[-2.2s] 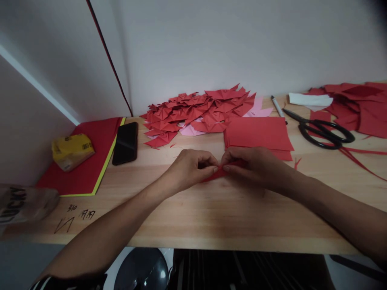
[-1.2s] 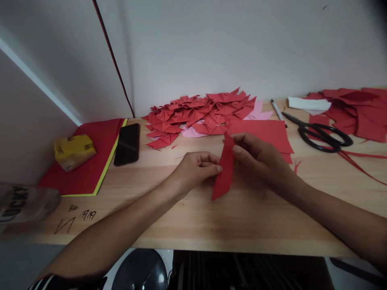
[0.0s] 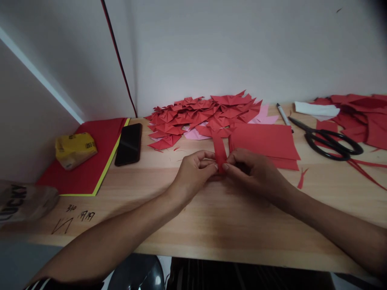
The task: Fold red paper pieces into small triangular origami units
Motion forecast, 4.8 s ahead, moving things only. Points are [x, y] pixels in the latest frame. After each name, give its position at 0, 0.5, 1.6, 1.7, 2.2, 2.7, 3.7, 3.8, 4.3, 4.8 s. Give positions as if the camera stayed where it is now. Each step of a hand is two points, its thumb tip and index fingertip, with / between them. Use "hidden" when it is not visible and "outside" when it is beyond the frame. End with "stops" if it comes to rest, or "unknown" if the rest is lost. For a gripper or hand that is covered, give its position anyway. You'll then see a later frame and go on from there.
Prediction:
folded red paper piece: [220, 153] [221, 151] [222, 150] [223, 149] [223, 152] [224, 151] [232, 153] [233, 153] [240, 156] [241, 157]
left hand: [222, 167]/[221, 160] [222, 167]/[222, 162] [222, 165]/[221, 161] [222, 166]/[222, 161] [228, 172]/[225, 166] [229, 174]/[226, 169] [235, 175]/[228, 178] [233, 176]/[228, 179] [233, 182]/[229, 184] [239, 179]/[230, 185]
right hand: [224, 165]/[231, 173] [224, 165]/[232, 172] [223, 164]/[232, 168] [224, 163]/[232, 169] [225, 162]/[235, 171] [225, 166]/[232, 177] [228, 177]/[228, 189] [226, 176]/[229, 189] [227, 175]/[235, 195] [227, 168]/[250, 187]

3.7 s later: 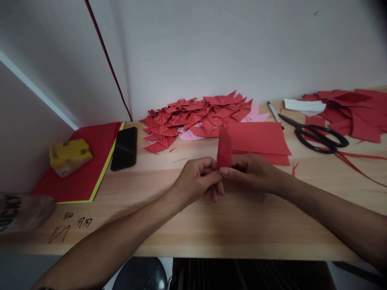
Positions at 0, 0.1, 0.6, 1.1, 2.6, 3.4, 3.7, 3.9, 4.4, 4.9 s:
folded red paper piece: [224, 151] [225, 151] [232, 155] [233, 155] [231, 177] [226, 175] [224, 175] [224, 175] [225, 174] [218, 161]
left hand: [228, 173]/[222, 177] [227, 175]/[222, 178] [227, 180]/[223, 182] [232, 176]/[224, 183] [216, 171]/[208, 180] [218, 166]/[217, 176] [216, 164]/[215, 174] [214, 163]/[212, 173] [213, 160]/[209, 172] [212, 158]/[212, 147]
right hand: [221, 176]/[223, 187] [220, 175]/[223, 187] [220, 174]/[229, 193] [220, 166]/[243, 184] [228, 169]/[229, 177] [220, 166]/[237, 178] [219, 166]/[234, 178] [220, 166]/[236, 177] [221, 166]/[237, 177] [224, 161]/[231, 174]

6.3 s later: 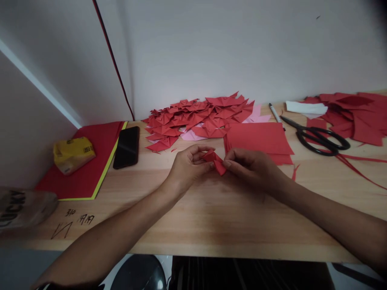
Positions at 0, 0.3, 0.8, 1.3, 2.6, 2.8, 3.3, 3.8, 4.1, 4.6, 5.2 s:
folded red paper piece: [216, 161] [216, 162] [216, 163] [217, 163] [217, 159] [220, 149] [217, 150] [214, 154] [214, 154] [216, 153] [218, 148]
left hand: [220, 165]/[213, 150] [219, 167]/[215, 155] [220, 169]/[217, 159] [222, 164]/[220, 160] [217, 156]/[209, 153] [217, 155]/[208, 155] [230, 165]/[222, 164] [225, 166]/[213, 168] [226, 165]/[211, 161] [223, 163]/[222, 169] [222, 160]/[215, 159]
right hand: [223, 162]/[226, 171] [225, 162]/[229, 170] [224, 161]/[229, 169] [225, 161]/[230, 169] [225, 158]/[231, 169] [228, 150]/[236, 164] [226, 152]/[232, 164] [223, 157]/[229, 167] [224, 156]/[230, 165] [226, 154]/[232, 165] [227, 148]/[235, 162]

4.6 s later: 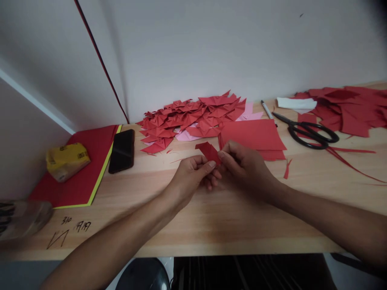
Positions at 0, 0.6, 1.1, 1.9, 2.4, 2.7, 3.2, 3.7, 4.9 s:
folded red paper piece: [210, 152] [212, 147] [210, 150] [210, 149] [209, 151] [208, 155] [209, 154] [213, 150] [219, 157]
left hand: [217, 162]/[217, 168] [215, 159]/[209, 159] [220, 164]/[214, 165] [218, 163]/[208, 164] [220, 163]/[216, 158] [219, 164]/[216, 163] [217, 165]/[216, 162] [215, 163]/[207, 152] [218, 163]/[214, 174]
right hand: [220, 153]/[226, 163] [220, 147]/[229, 160] [218, 150]/[224, 162] [219, 152]/[226, 163] [219, 154]/[227, 164] [217, 155]/[223, 166] [215, 161]/[221, 171] [217, 160]/[224, 169] [215, 163]/[222, 174]

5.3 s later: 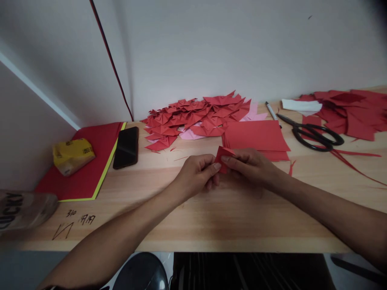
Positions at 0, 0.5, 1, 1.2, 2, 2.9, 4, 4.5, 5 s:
folded red paper piece: [224, 157] [224, 157] [225, 156] [225, 155] [225, 155] [225, 155] [218, 157] [210, 147] [203, 139]
left hand: [228, 164]/[219, 176] [226, 164]/[218, 174] [223, 163]/[218, 171] [222, 164]/[220, 169] [219, 165]/[217, 170] [225, 166]/[219, 170] [220, 154]/[220, 162] [210, 144]/[212, 151] [200, 135]/[204, 140]
right hand: [221, 159]/[234, 174] [221, 157]/[237, 172] [223, 156]/[238, 170] [224, 155]/[238, 169] [224, 156]/[240, 169] [221, 161]/[234, 175] [222, 156]/[228, 166] [224, 158]/[220, 148] [213, 148]/[206, 137]

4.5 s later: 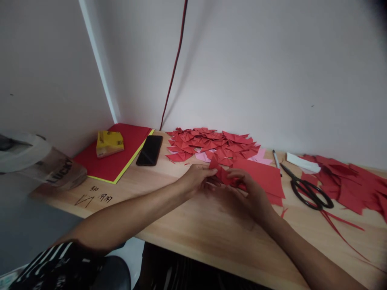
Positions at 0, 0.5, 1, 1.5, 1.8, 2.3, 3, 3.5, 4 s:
folded red paper piece: [220, 172] [216, 165] [218, 170] [218, 170] [218, 169] [219, 170] [219, 169] [221, 169] [223, 173]
left hand: [222, 170]/[221, 176] [215, 161]/[217, 165] [215, 163]/[213, 164] [217, 170]/[213, 164] [216, 171]/[213, 164] [217, 170]/[214, 166] [218, 171]/[214, 166] [219, 171]/[216, 167] [223, 178]/[219, 173]
right hand: [229, 185]/[228, 176] [222, 174]/[219, 163] [224, 178]/[226, 178] [224, 177]/[222, 175] [224, 173]/[223, 172] [222, 170]/[224, 172] [220, 169]/[223, 171] [222, 169]/[224, 173] [219, 174]/[223, 182]

